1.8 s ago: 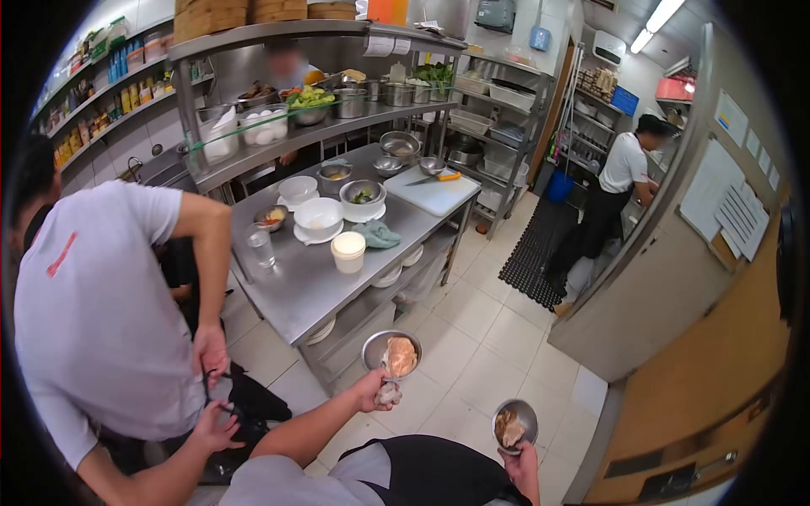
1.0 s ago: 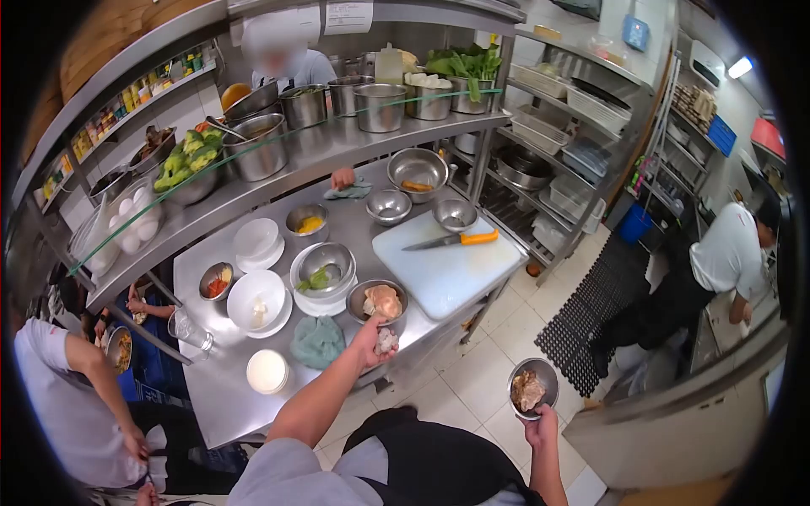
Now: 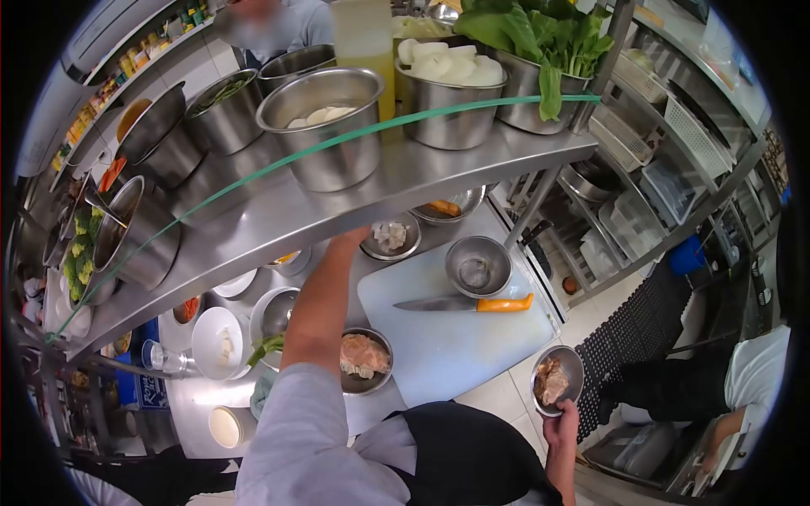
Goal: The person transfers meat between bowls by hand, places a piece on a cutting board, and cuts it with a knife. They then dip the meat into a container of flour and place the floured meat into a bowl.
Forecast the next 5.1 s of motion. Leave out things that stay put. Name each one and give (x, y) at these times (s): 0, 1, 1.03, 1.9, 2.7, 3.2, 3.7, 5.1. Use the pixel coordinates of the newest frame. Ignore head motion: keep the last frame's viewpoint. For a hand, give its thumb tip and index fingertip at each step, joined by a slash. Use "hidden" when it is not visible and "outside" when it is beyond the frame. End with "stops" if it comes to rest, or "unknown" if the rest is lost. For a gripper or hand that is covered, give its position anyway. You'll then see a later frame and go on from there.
steel bowl with dark braised meat: (557, 379) (479, 349) (475, 348) (441, 347) (447, 355) stops
small steel bowl: (390, 235) (351, 211) (355, 211) hidden hidden hidden hidden hidden
handful of pale raw shrimp: (390, 235) (355, 214) (355, 213) hidden hidden hidden hidden hidden
raw pink chicken fillet: (363, 353) (363, 353) (363, 353) (363, 353) (363, 353) (363, 353) (363, 353) (514, 324)
pale cooked pork slices: (554, 385) (483, 352) (480, 350) (446, 348) (420, 345) (373, 357) (364, 357) (288, 328)
thin clear plastic bag: (363, 355) (363, 355) (363, 355) hidden hidden hidden hidden (516, 324)
left hand: (371, 212)/(367, 204) (335, 228)/(327, 222) (340, 233)/(333, 225) (440, 357)/(455, 328) (427, 357)/(424, 343) (368, 365)/(375, 351) (343, 356)/(355, 348) (308, 352)/(304, 335)
right hand: (560, 404)/(558, 387) (498, 370)/(495, 344) (496, 368)/(492, 342) (463, 350)/(453, 331) (471, 356)/(462, 341) (453, 356)/(458, 341) (452, 341)/(456, 332) (533, 319)/(523, 314)

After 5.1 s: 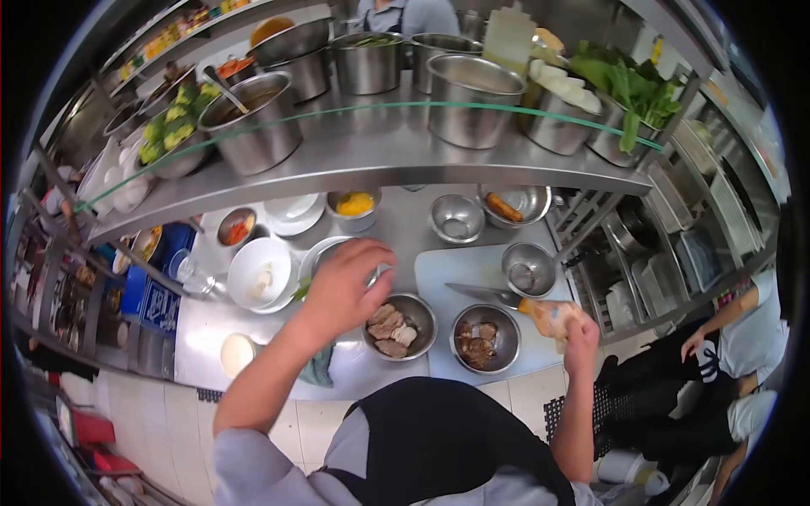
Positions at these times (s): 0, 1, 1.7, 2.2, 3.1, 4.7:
steel bowl with dark braised meat: (485, 338) (485, 338) (485, 338) (485, 338) (422, 341) (105, 152)
medium steel bowl: (400, 326) (338, 261) (324, 231) (456, 213) (460, 207) (460, 207)
raw pink chicken fillet: (557, 319) (544, 338) (543, 339) (541, 339) (519, 326) (495, 344)
thin clear plastic bag: (557, 321) (544, 338) (543, 339) (541, 339) (520, 327) (495, 344)
left hand: (390, 280)/(392, 263) (331, 247)/(330, 242) (290, 222)/(301, 218) (477, 244)/(473, 227) (395, 351)/(394, 341) (79, 196)/(70, 182)
right hand: (571, 321)/(563, 315) (556, 334)/(549, 335) (557, 335)/(549, 335) (557, 338)/(551, 335) (529, 330)/(530, 315) (484, 357)/(493, 336)

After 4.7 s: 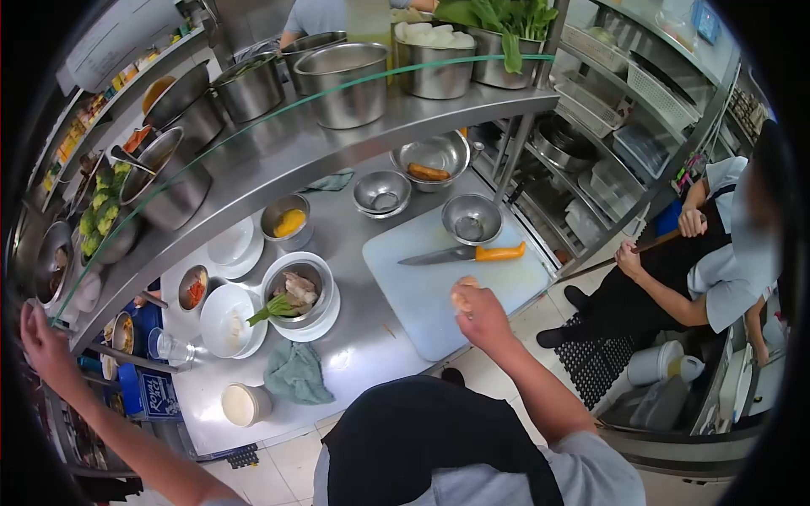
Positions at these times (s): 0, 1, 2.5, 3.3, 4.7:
small empty steel bowl: (472, 219) (458, 211) (365, 176) stops
orange-handled knife: (463, 253) (496, 284) (480, 284) (459, 254) (471, 259)
raw pink chicken fillet: (463, 299) (454, 296) (452, 278) (438, 277) (406, 282)
thin clear plastic bag: (463, 299) (453, 303) (450, 279) (436, 278) (400, 292)
left hand: (46, 311)/(35, 302) (474, 236)/(472, 232) (439, 270)/(428, 275) (428, 275)/(419, 280) (319, 374)/(302, 368)
right hand: (458, 315)/(458, 293) (523, 299)/(522, 284) (519, 287)/(520, 274) (492, 245)/(493, 244) (501, 273)/(509, 263)

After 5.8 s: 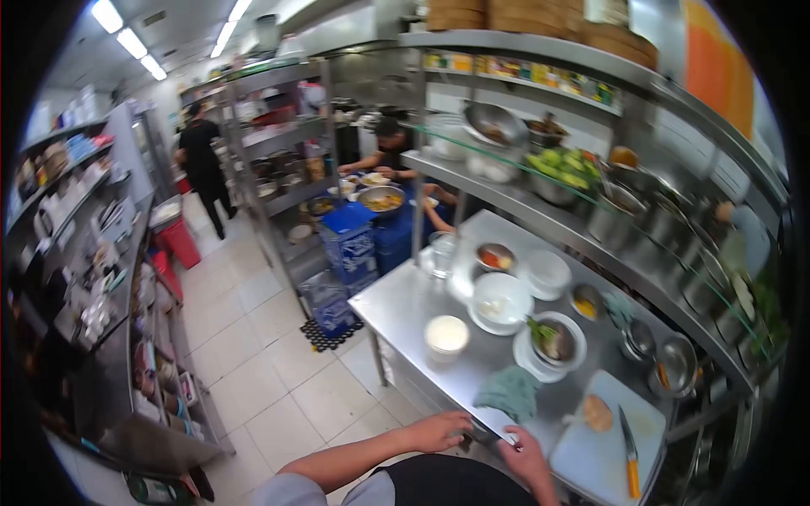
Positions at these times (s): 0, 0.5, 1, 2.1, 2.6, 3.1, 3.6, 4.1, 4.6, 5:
round plastic container of flour: hidden hidden (253, 132) (242, 130) (198, 166) (298, 246) (474, 346) (586, 442) (621, 449) (621, 449)
left hand: (461, 441)/(473, 429) (315, 354)/(319, 347) (224, 237)/(227, 241) (233, 133)/(233, 135) (181, 170)/(182, 169) (301, 227)/(298, 227) (485, 305)/(481, 308) (603, 410)/(596, 407) (569, 407)/(558, 399) (530, 398)/(527, 389)
right hand: (506, 443)/(511, 432) (342, 360)/(340, 359) (292, 289)/(295, 291) (284, 298)/(293, 303) (304, 329)/(313, 334) (347, 414)/(353, 420) (405, 455)/(405, 459) (564, 495)/(563, 495) (638, 484)/(638, 483) (642, 355)/(644, 351)

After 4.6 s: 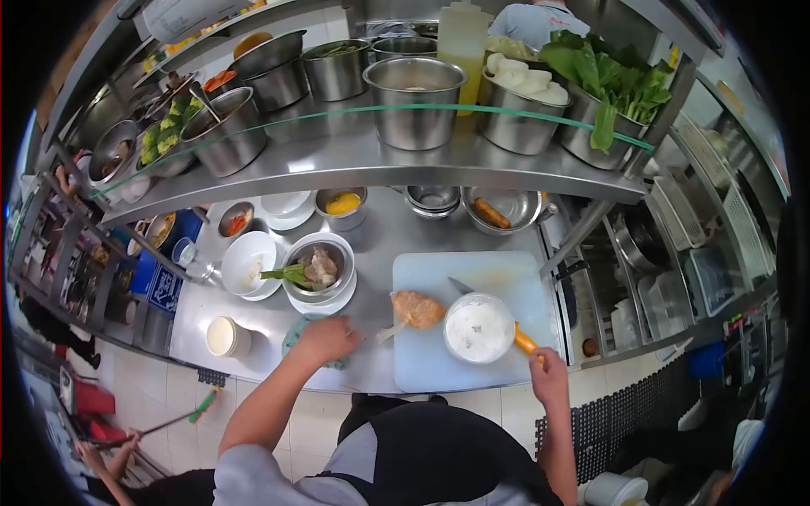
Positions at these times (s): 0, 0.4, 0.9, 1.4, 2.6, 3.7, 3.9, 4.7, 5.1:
small empty steel bowl: (433, 195) (432, 191) (443, 195) (431, 194) (380, 238) stops
green cloth: (314, 339) (312, 348) (310, 344) (311, 344) (302, 351) (319, 338) stops
left hand: (362, 334)/(349, 330) (327, 342)/(318, 336) (326, 342)/(318, 337) (327, 343)/(319, 337) (326, 349)/(316, 340) (408, 329)/(409, 314) (405, 317)/(406, 305) (416, 329)/(410, 316) (419, 329)/(416, 317)
right hand: (530, 357)/(532, 354) (432, 218)/(435, 211) (436, 193)/(444, 187) (440, 175)/(444, 175) (387, 292)/(387, 270) (500, 372)/(500, 366) (473, 384)/(473, 372) (450, 371)/(451, 368) (499, 373)/(503, 371)

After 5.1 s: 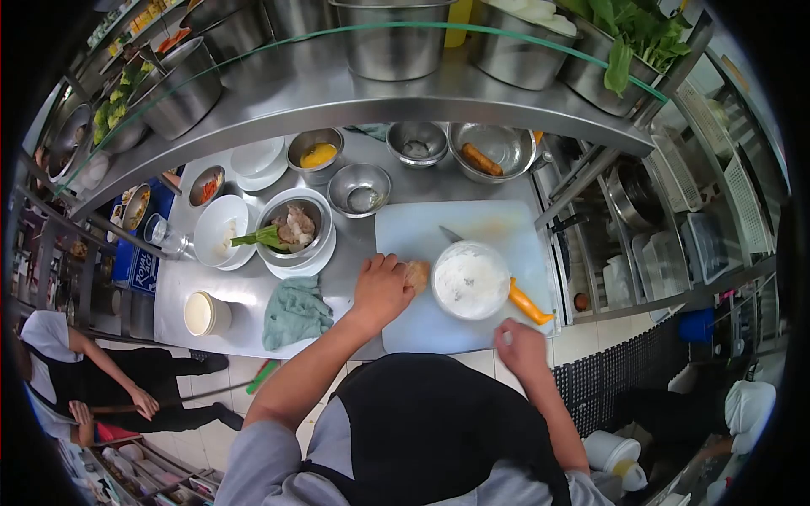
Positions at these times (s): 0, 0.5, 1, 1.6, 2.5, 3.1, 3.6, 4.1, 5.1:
orange-handled knife: (502, 281) (492, 241) (492, 239) (490, 237) (498, 240) stops
raw pink chicken fillet: (414, 276) (410, 278) (416, 273) (401, 271) (475, 288) (470, 289) (466, 291) (477, 289) (472, 300)
thin clear plastic bag: (410, 273) (413, 278) hidden hidden (501, 287) stops
left hand: (407, 288)/(403, 275) (407, 285)/(406, 271) (415, 286)/(415, 273) (398, 272)/(394, 265) (483, 291)/(487, 277) (468, 287)/(475, 279) (466, 289)/(472, 273) (480, 292)/(476, 293) (473, 297)/(487, 288)
right hand: (496, 335)/(500, 332) (508, 277)/(517, 270) stops

